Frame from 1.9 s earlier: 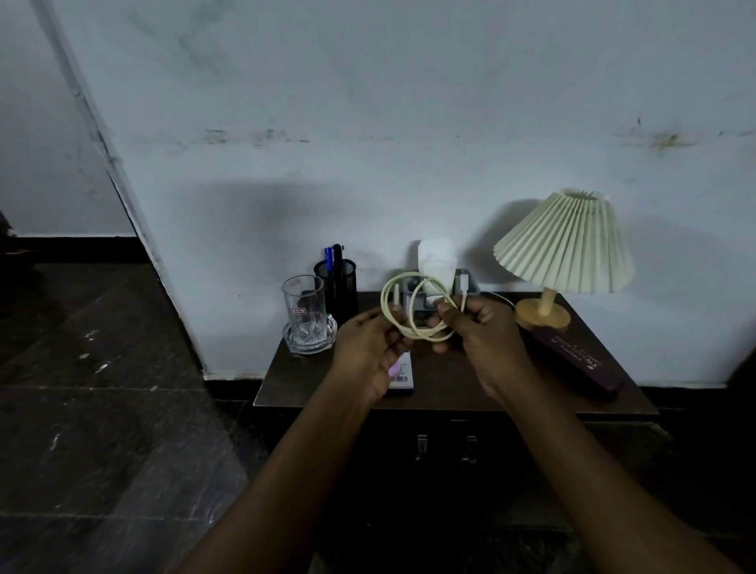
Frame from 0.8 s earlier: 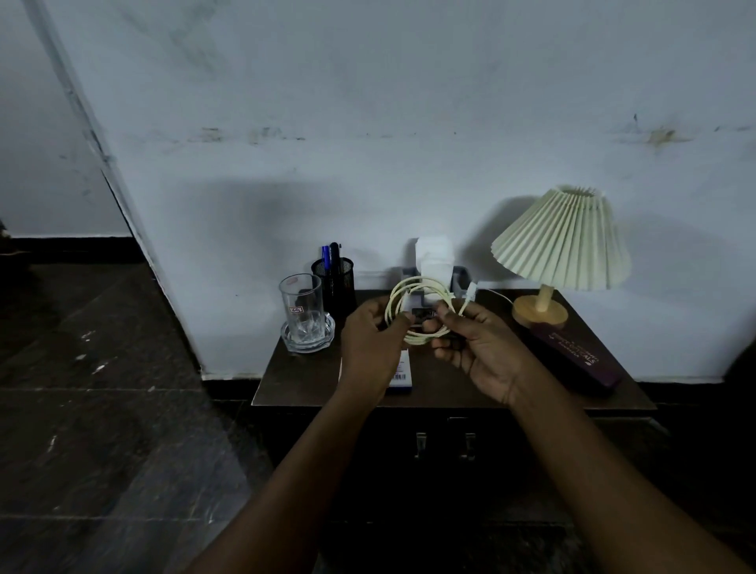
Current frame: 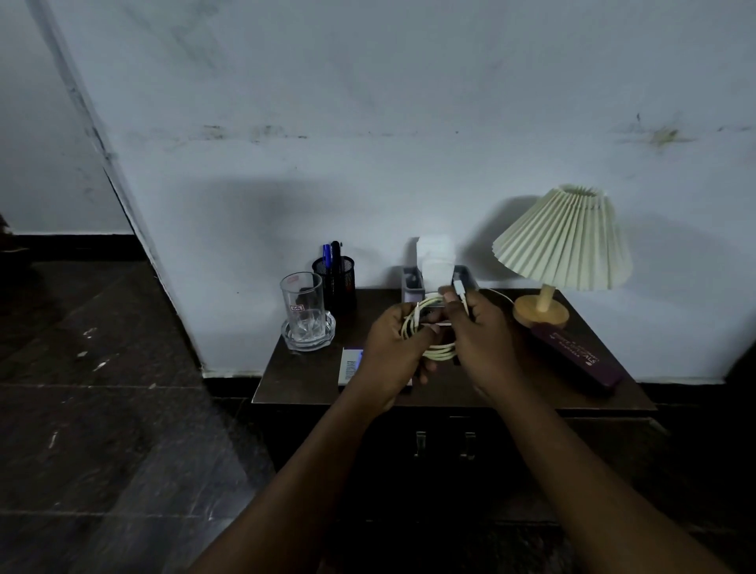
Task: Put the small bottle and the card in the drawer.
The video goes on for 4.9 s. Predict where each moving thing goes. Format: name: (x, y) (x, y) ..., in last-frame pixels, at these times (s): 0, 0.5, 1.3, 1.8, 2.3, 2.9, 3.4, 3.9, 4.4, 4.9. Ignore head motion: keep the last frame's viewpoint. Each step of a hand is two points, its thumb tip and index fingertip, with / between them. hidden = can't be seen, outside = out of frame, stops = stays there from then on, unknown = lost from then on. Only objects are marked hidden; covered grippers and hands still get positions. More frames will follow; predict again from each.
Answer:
coiled pale yellow data cable: (430, 328) (440, 329) (437, 322) (438, 339) (424, 338) (434, 345) (437, 345) (423, 334) (423, 345) (419, 347)
left hand: (434, 324)/(431, 315) (434, 313)/(436, 285) (400, 310)/(408, 313) (420, 317)/(436, 329) (405, 310)/(421, 321) (420, 314)/(427, 325) (424, 311)/(430, 325) (398, 305)/(409, 302) (402, 308)/(404, 304) (414, 310)/(417, 314)
right hand: (449, 291)/(437, 306) (450, 311)/(441, 318) (457, 296)/(439, 306) (449, 302)/(437, 314) (475, 289)/(454, 296) (477, 297)/(454, 311) (475, 284)/(441, 309) (424, 327)/(416, 321) (410, 311)/(393, 319) (427, 320)/(413, 304)

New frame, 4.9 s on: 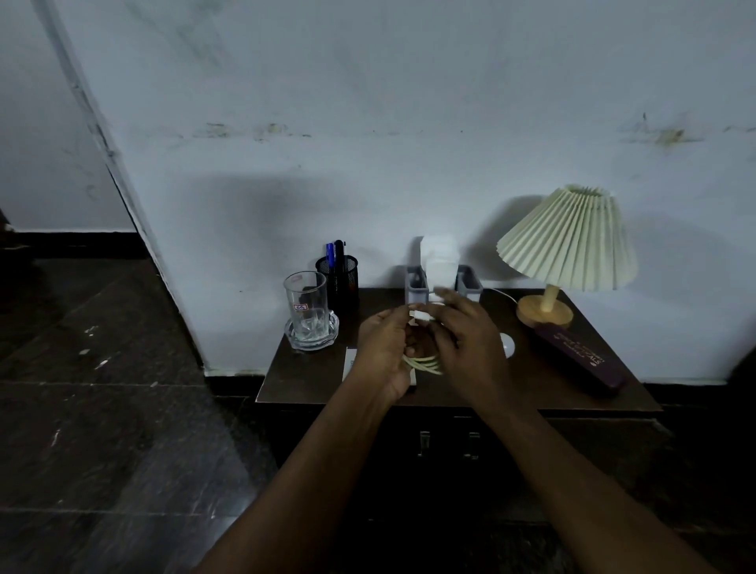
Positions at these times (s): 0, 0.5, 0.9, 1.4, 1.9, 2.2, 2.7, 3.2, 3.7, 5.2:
coiled pale yellow data cable: (423, 347) (432, 342) (429, 348) (440, 350) (457, 371) (457, 370) (461, 367) (452, 359) stops
small white light bulb: (507, 346) (507, 346) (507, 346) (507, 346) (507, 346) (507, 346) (509, 336) (512, 339) (519, 349) (497, 363)
dark wooden cabinet door: (499, 458) (499, 458) (499, 458) (499, 458) (499, 458) (499, 458) (499, 458) (499, 458) (499, 458) outside
left hand: (418, 310)/(422, 313) (415, 294)/(419, 308) (419, 302)/(420, 315) (407, 305)/(432, 326) (410, 303)/(416, 300) (421, 321)/(429, 323) (452, 387)/(457, 387) (489, 411)/(473, 364) (452, 367)/(439, 323) (520, 506)/(531, 458)
right hand: (431, 320)/(418, 304) (447, 315)/(442, 322) (433, 333)/(421, 330) (439, 332)/(449, 351) (479, 340)/(495, 352) (499, 356)/(490, 337) (484, 351)/(484, 361) (514, 337)/(518, 325) (505, 341)/(516, 348) (521, 493)/(488, 492)

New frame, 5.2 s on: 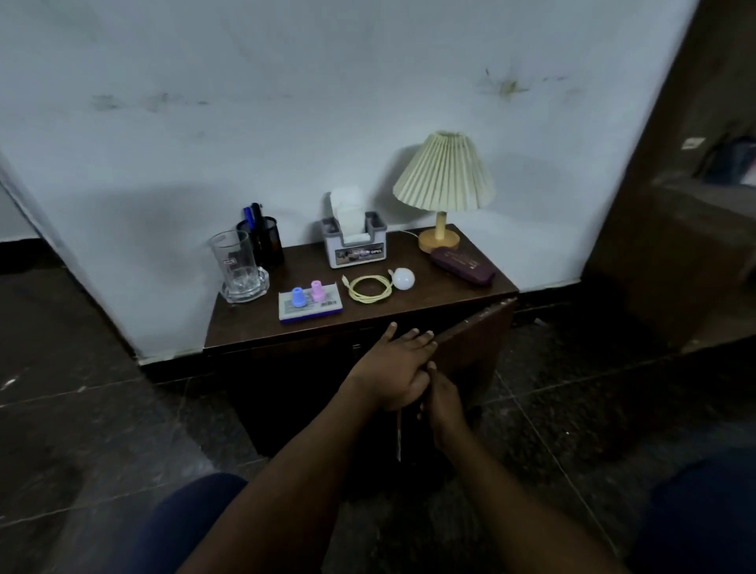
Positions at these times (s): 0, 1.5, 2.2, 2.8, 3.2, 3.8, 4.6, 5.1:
flat white and purple card box: (310, 303) (310, 303) (310, 303) (310, 303) (310, 303) (310, 303) (297, 305) (299, 318)
small pink bottle: (317, 290) (317, 290) (317, 290) (317, 290) (317, 290) (317, 290) (311, 292) (334, 324)
dark wooden cabinet door: (295, 391) (295, 391) (307, 390) (280, 468) (242, 508) (216, 490) (222, 466) (222, 466)
dark wooden cabinet door: (463, 361) (566, 407) (539, 349) stops
left hand: (427, 367)/(433, 338) (504, 379)/(531, 327) (350, 402)/(348, 348) (328, 417)/(314, 401) (271, 478)/(235, 424) (256, 442)/(251, 386) (308, 321)/(278, 271) (304, 341)/(267, 319)
right hand: (429, 364)/(408, 372) (516, 396)/(538, 356) (356, 350)/(362, 336) (299, 465)/(304, 435) (200, 555)/(204, 532) (281, 392)/(285, 339) (305, 299)/(297, 274) (310, 297)/(300, 288)

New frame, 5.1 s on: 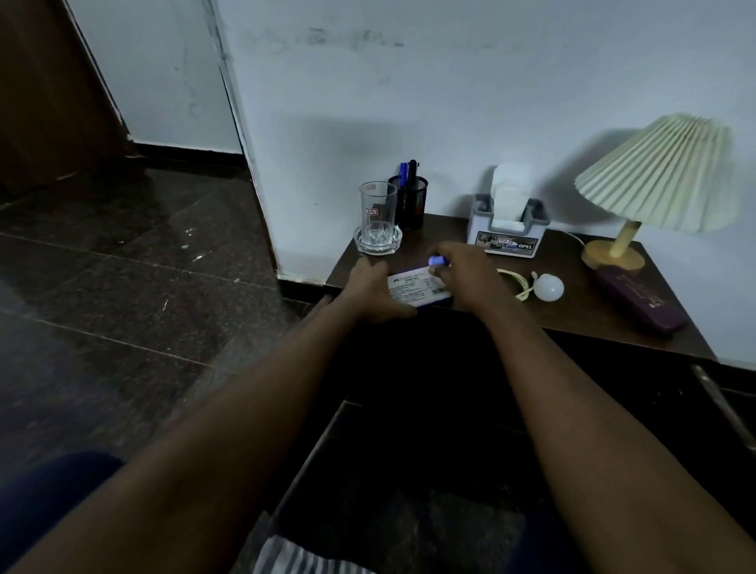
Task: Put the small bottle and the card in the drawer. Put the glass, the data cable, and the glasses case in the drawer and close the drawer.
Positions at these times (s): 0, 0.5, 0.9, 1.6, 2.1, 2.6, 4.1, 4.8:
flat white and purple card box: (417, 288) (384, 357) (385, 326) stops
small blue bottle: (437, 262) (439, 325) (441, 370) (404, 340) stops
small pink bottle: (450, 307) (464, 358) (456, 379) hidden hidden hidden (413, 323) (413, 323)
clear drinking glass with glass coaster: (378, 218) (378, 218) (378, 218) (378, 218) (378, 218) (378, 218) (379, 209) (508, 386)
left hand: (415, 312)/(387, 277) (405, 379)/(364, 371) (392, 341)/(363, 331) (392, 343)/(364, 328) (398, 355)/(377, 339) (388, 350)/(376, 337) (400, 242)/(354, 209) (500, 421)/(476, 372)
right hand: (436, 270)/(429, 257) (446, 355)/(443, 355) (441, 372)/(444, 368) (415, 338)/(413, 339) (432, 327)/(437, 328) (418, 318)/(416, 314) (363, 214)/(393, 188) (491, 388)/(538, 368)

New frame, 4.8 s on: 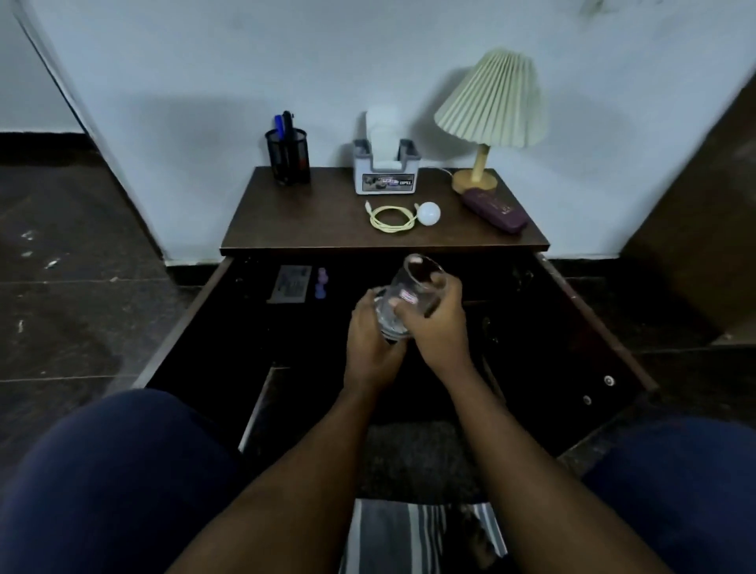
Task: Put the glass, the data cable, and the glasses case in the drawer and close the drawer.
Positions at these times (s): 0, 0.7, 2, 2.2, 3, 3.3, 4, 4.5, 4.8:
coiled pale yellow data cable: (391, 218) (391, 218) (391, 218) (391, 218) (380, 278) (353, 287) (352, 280) stops
clear drinking glass with glass coaster: (409, 298) (439, 274) (462, 270) stops
small white light bulb: (428, 213) (428, 213) (428, 213) (428, 213) (432, 298) (410, 283) (390, 278) (381, 277) (381, 277)
left hand: (409, 329)/(382, 296) (445, 288)/(428, 266) (435, 297)/(423, 296) (425, 248)/(418, 252) (367, 307)/(369, 301) (344, 307)/(348, 300) (340, 293)/(345, 288) (399, 294)/(394, 283) (420, 298)/(410, 297)
right hand: (395, 301)/(429, 277) (440, 260)/(459, 249) (459, 258)/(455, 256) (443, 200)/(445, 193) (419, 301)/(430, 288) (403, 290)/(407, 280) (385, 281)/(392, 277) (484, 242)/(486, 240) (490, 223)/(515, 212)

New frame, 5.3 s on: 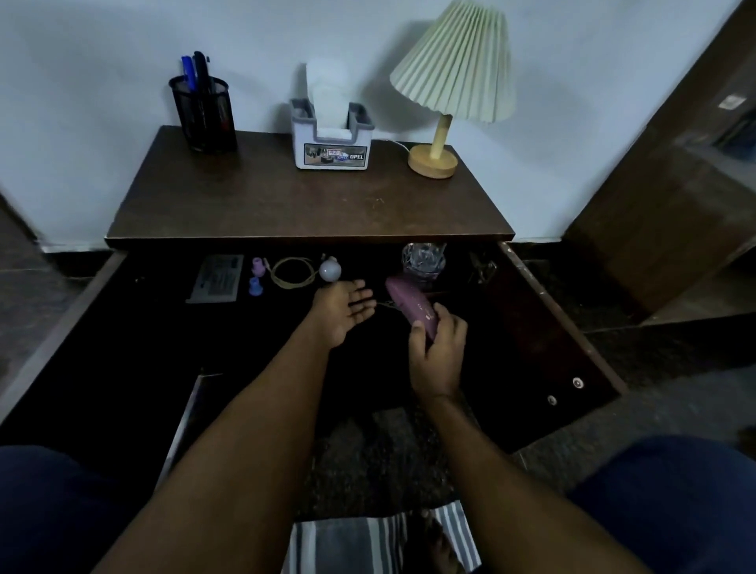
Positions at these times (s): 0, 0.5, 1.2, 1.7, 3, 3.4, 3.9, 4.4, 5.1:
maroon glasses case: (412, 305) (379, 268) (380, 269) (382, 272) (382, 272) (382, 272) hidden hidden hidden
dark wooden cabinet door: (94, 379) (94, 379) (94, 379) (94, 379) (249, 326) (247, 307) (240, 314) stops
dark wooden cabinet door: (534, 349) (534, 349) (534, 349) (534, 349) (534, 349) (534, 349) (534, 349) (509, 371) (441, 319)
left hand: (356, 290)/(366, 287) (366, 294)/(379, 270) (380, 287)/(385, 282) (219, 310)/(225, 295) (303, 324)/(289, 258) (310, 302)/(287, 252) (363, 325)/(368, 265) (453, 316)/(452, 268) (376, 314)/(392, 269)
right hand: (418, 324)/(434, 310) (377, 293)/(390, 271) (379, 298)/(384, 278) (255, 346)/(241, 338) (330, 280)/(328, 274) (330, 261)/(337, 257) (432, 270)/(430, 252) (525, 319)/(529, 312) (407, 280)/(432, 253)

